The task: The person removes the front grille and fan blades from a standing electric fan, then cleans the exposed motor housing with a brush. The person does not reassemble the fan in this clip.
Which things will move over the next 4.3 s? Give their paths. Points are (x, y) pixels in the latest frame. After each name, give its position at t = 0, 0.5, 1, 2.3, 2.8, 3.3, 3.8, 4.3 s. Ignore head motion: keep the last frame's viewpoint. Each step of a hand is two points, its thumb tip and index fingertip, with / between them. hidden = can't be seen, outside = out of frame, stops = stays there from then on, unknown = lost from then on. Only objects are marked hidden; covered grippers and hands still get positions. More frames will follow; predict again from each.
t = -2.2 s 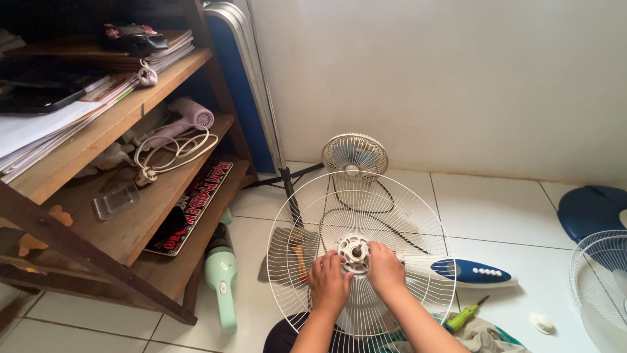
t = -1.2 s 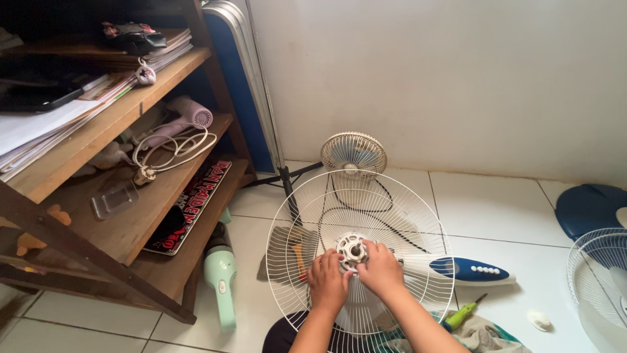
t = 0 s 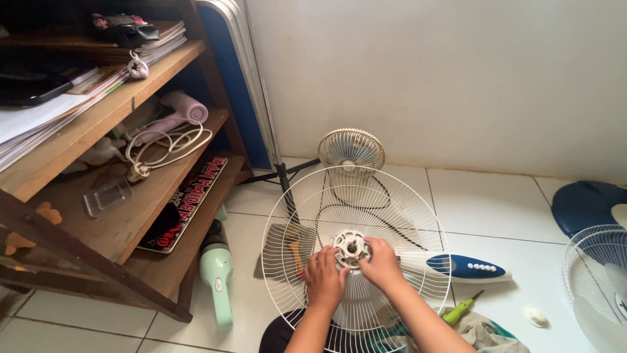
right hand: (363, 257)/(365, 238) (353, 263)/(360, 240) (351, 260)/(362, 242) (352, 264)/(362, 239) (348, 262)/(364, 240) (361, 256)/(365, 238) (349, 262)/(360, 237) (361, 258)/(366, 238)

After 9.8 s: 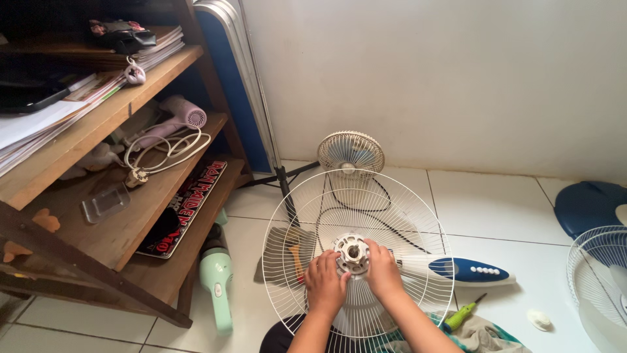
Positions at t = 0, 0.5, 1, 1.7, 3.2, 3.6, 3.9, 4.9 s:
white plastic grille lock nut: (354, 252) (353, 251) (354, 252) (355, 253) (365, 263) (407, 255) (456, 257) (531, 273)
left hand: (350, 275)/(337, 255) (347, 275)/(337, 254) (349, 274)/(336, 254) (349, 275)/(336, 255) (355, 272)/(351, 260) (393, 266)/(395, 255) (438, 259)/(440, 253) (525, 272)/(521, 269)
right hand: (368, 258)/(366, 240) (345, 262)/(365, 244) (354, 265)/(360, 238) (353, 263)/(362, 239) (360, 276)/(375, 251) (402, 269)/(418, 245) (447, 268)/(467, 252) (547, 282)/(544, 270)

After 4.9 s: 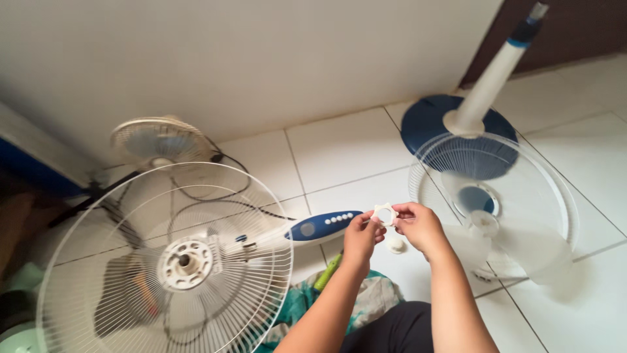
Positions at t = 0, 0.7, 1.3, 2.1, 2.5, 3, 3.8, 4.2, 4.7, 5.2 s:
white wire rear fan grille: (182, 265) (182, 265) (182, 265) (182, 265) (182, 265) (182, 265) (182, 265) (182, 265) (200, 261) (205, 260)
white plastic grille lock nut: (384, 215) (396, 241) (395, 236) (404, 241) stops
left hand: (376, 218)/(376, 214) (392, 239)/(390, 238) (384, 234)/(379, 233) (375, 261)/(372, 254) (340, 255)/(322, 251) (305, 263)/(299, 256) outside/(51, 323) (137, 303)/(129, 293) (194, 306)/(178, 291) (195, 308)/(182, 292)
right hand: (395, 221)/(393, 209) (419, 219)/(411, 202) (424, 208)/(417, 194) (373, 210)/(369, 192) (303, 244)/(295, 225) (285, 263)/(273, 244) (276, 282)/(262, 261) (233, 294)/(223, 271) (245, 294)/(235, 269) (259, 286)/(256, 266)

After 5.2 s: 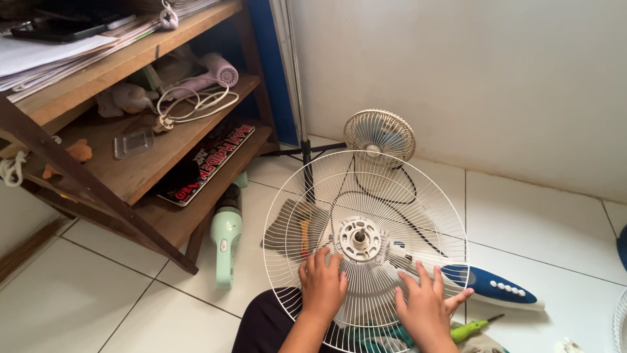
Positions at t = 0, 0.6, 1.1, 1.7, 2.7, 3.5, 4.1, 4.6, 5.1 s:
white wire rear fan grille: (362, 242) (360, 242) (360, 238) (360, 238) (359, 236) (366, 223) (374, 213) (380, 205) (389, 201)
left hand: (343, 275)/(339, 256) (342, 275)/(338, 255) (344, 272)/(337, 252) (344, 271)/(337, 251) (344, 270)/(337, 250) (363, 267)/(362, 247) (407, 351)/(397, 320) (391, 320)/(409, 313) (384, 306)/(396, 301)
right hand: (398, 292)/(400, 273) (409, 282)/(407, 270) (440, 273)/(462, 253) (449, 276)/(473, 254) (462, 275)/(467, 258) (474, 273)/(480, 255) (484, 272)/(489, 256) (486, 270)/(505, 259) (486, 271)/(505, 257)

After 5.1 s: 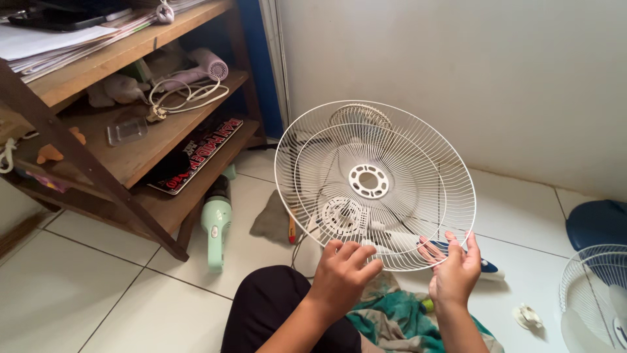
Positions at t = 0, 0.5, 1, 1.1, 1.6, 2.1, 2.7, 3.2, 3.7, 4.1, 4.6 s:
white wire rear fan grille: (369, 182) (371, 181) (392, 173) (401, 174) (476, 192) (567, 244) outside outside stops
left hand: (368, 269)/(378, 264) (361, 261)/(375, 257) (373, 259)/(387, 255) (379, 257)/(394, 253) (436, 262)/(456, 264) (519, 295)/(536, 298) (608, 341)/(621, 343) outside outside (605, 323)/(610, 297) (438, 247)/(437, 226)
right hand: (455, 242)/(470, 230) (435, 241)/(479, 221) (410, 261)/(407, 258) (417, 262)/(415, 258) (480, 281)/(479, 272) (554, 323)/(562, 318) outside outside outside (598, 328)/(625, 303) (441, 252)/(446, 224)

